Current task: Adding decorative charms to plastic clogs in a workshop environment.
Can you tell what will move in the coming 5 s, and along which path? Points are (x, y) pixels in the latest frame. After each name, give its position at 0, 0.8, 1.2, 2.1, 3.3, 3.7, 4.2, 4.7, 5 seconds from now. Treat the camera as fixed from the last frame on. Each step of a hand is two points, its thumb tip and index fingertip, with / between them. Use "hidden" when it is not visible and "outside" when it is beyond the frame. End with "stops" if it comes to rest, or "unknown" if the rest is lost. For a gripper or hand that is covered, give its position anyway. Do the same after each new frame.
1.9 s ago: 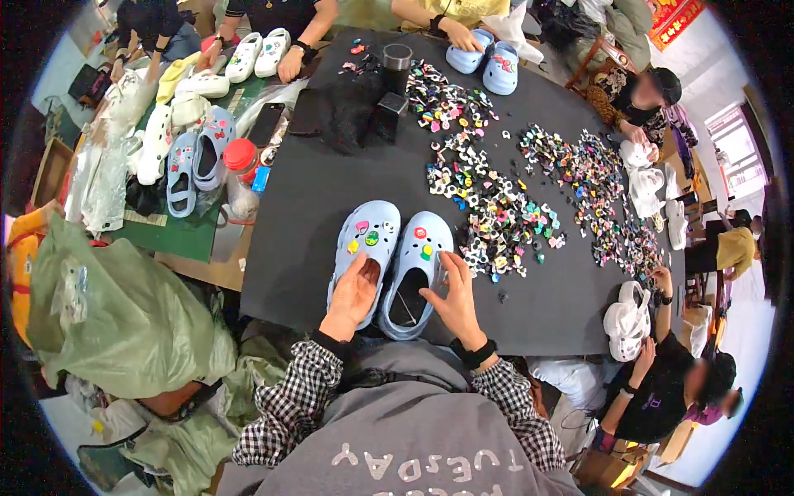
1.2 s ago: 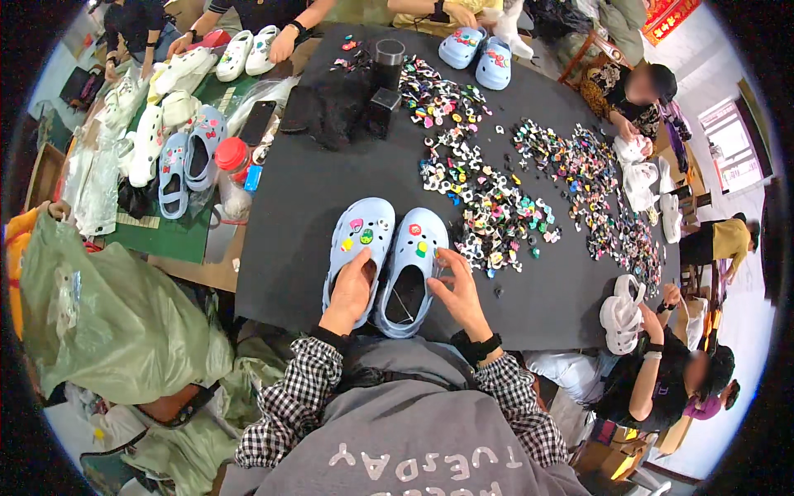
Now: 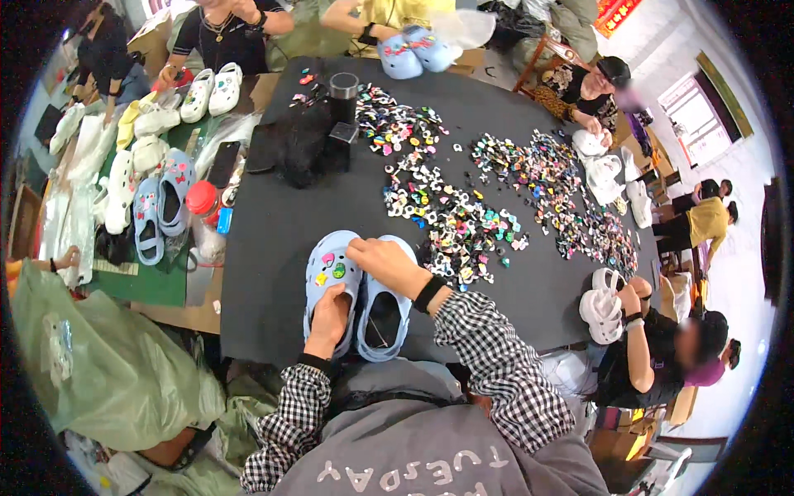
left hand: (339, 285)/(345, 276) (333, 283)/(339, 274) (335, 283)/(339, 276) (338, 284)/(352, 288) (334, 282)/(338, 274) (327, 283)/(330, 278) (322, 285)/(324, 277) (314, 288)/(315, 288) (319, 285)/(319, 287)
right hand: (360, 262)/(354, 256) (475, 269)/(476, 264) (506, 283)/(506, 283) (496, 287)/(505, 277) (395, 317)/(420, 272) (395, 319)/(418, 275) (393, 320)/(412, 275) (415, 298)/(420, 279) (457, 276)/(456, 262)

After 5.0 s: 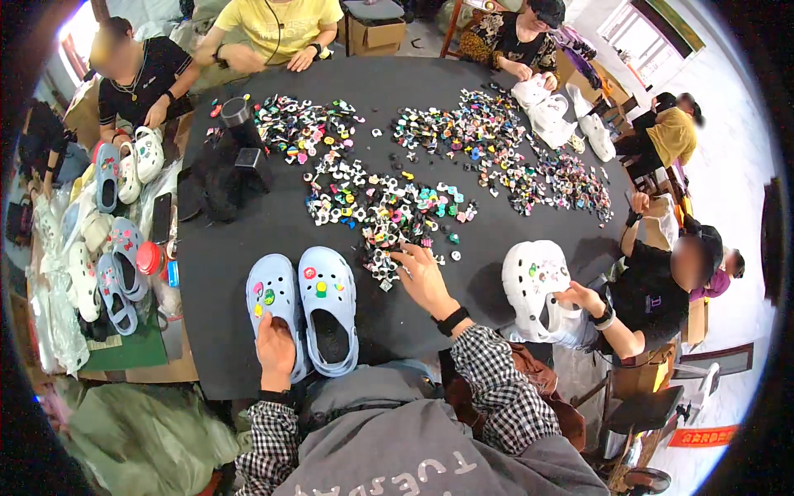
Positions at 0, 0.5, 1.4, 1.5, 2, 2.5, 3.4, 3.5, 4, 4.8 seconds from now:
light blue clog with charms: (274, 306) (273, 307) (272, 306) (272, 306) (276, 305) (288, 305) (330, 300) (338, 298) (350, 324) (285, 305)
pair of white clogs with charms: (541, 289) (541, 289) (527, 281) (528, 281) (523, 278) (450, 256) (97, 225) (95, 234) (115, 238) (115, 238)
left hand: (267, 315)/(268, 316) (264, 314)/(266, 314) (271, 321)/(265, 313) (266, 316)/(268, 312) (281, 314)/(284, 312) (310, 314)/(305, 301) (348, 301)/(346, 283) (357, 301)/(354, 283) (368, 308)/(371, 299) (294, 310)/(303, 299)
right hand: (402, 268)/(396, 254) (376, 261)/(374, 239) (545, 327)/(541, 306) (541, 331)/(540, 311) (550, 298)/(553, 282) (529, 262)/(532, 242) (78, 232)/(73, 222) (95, 248)/(84, 235) (129, 278)/(110, 275) (400, 314)/(382, 295)

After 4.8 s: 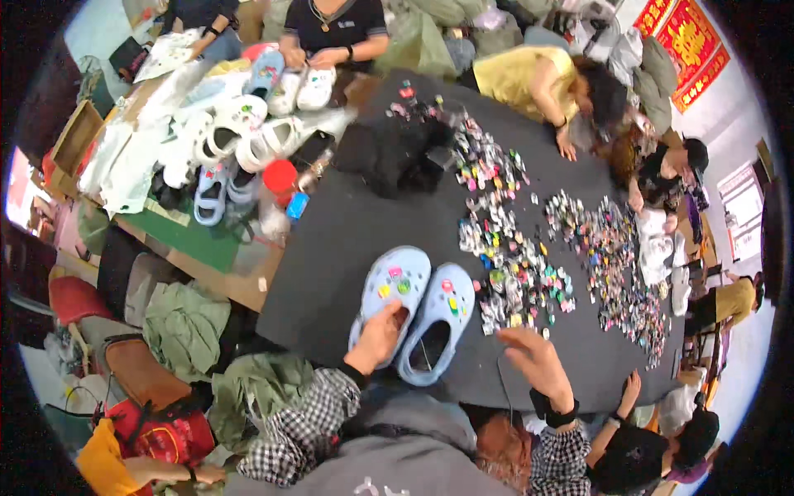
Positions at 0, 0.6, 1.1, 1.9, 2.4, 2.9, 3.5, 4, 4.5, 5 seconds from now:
left hand: (398, 306)/(407, 301) (387, 297)/(389, 290) (381, 303)/(382, 293) (380, 300)/(381, 291) (379, 298)/(383, 291) (388, 301)/(393, 290) (390, 301)/(393, 291) (383, 301)/(390, 299) (373, 302)/(384, 294) (369, 302)/(381, 293)
right hand: (506, 355)/(501, 334) (452, 351)/(453, 326) (432, 359)/(447, 318) (432, 368)/(447, 322) (431, 366)/(447, 320) (432, 367)/(447, 320) (434, 366)/(448, 321) (413, 318)/(413, 300) (376, 279)/(378, 270) (371, 282)/(373, 274)

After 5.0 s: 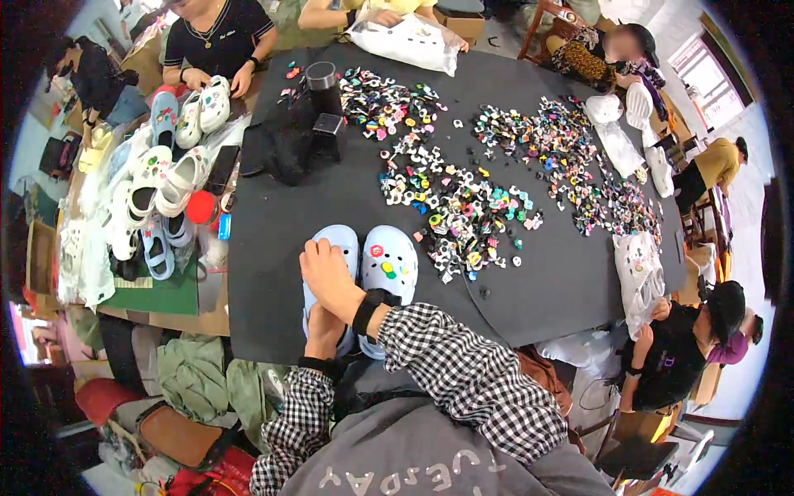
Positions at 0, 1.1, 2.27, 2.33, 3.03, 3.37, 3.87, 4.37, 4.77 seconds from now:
small pink patterned charm: hidden (326, 259) hidden hidden (364, 255) (583, 226) (563, 241) hidden hidden
left hand: (323, 288)/(333, 274) (345, 285)/(350, 281) (332, 292)/(342, 280) (334, 291)/(343, 279) (329, 282)/(336, 274) (329, 284)/(337, 276) (327, 284)/(331, 270) (327, 282)/(330, 273) (333, 285)/(333, 273)
right hand: (314, 269)/(315, 261) (328, 259)/(324, 249) (316, 271)/(311, 262) (317, 269)/(313, 258) (371, 261)/(366, 254) (581, 234)/(576, 223) (565, 245)/(564, 237) (509, 234)/(510, 228) (489, 252)/(498, 245)

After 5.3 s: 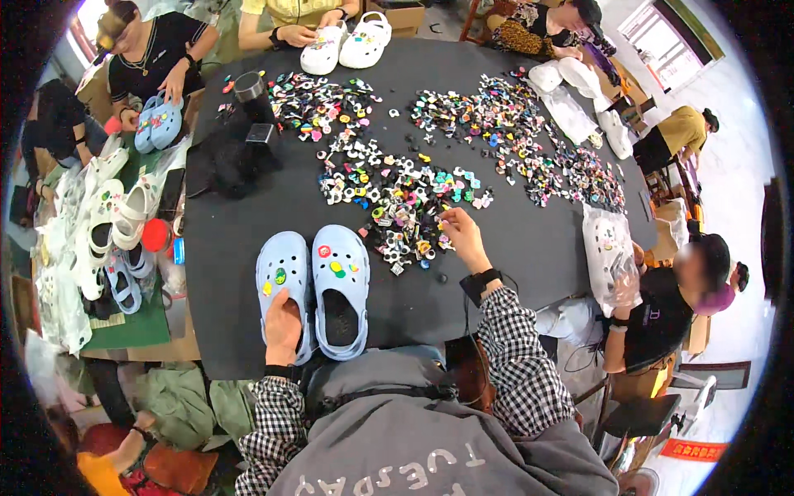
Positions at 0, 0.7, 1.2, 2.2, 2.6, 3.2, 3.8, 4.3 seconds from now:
right hand: (444, 223)/(444, 216) (389, 212)/(385, 196) (380, 223)/(369, 212) (418, 198)/(414, 192) (414, 195)/(414, 189) (421, 194)/(416, 193) (420, 204)/(419, 202) (425, 202)/(426, 202)

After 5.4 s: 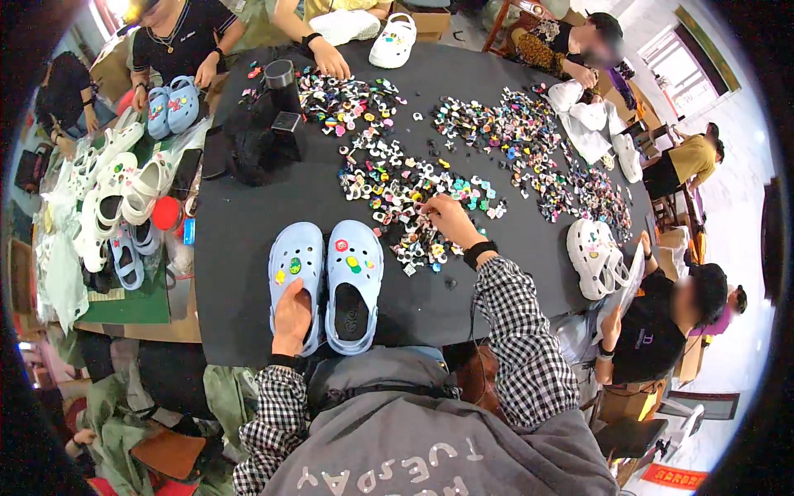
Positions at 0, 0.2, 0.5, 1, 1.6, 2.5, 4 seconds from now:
left hand: (299, 281)/(301, 267) (299, 282)/(299, 267) (299, 283)/(300, 267) (298, 282)/(299, 268) (298, 282)/(301, 273) (302, 285)/(302, 273) (306, 298)/(309, 287)
right hand: (431, 214)/(427, 212) (419, 226)/(417, 221) (412, 243)/(410, 233) (423, 224)/(421, 216) (410, 212)/(410, 200) (411, 223)/(396, 211) (357, 147)/(348, 143)

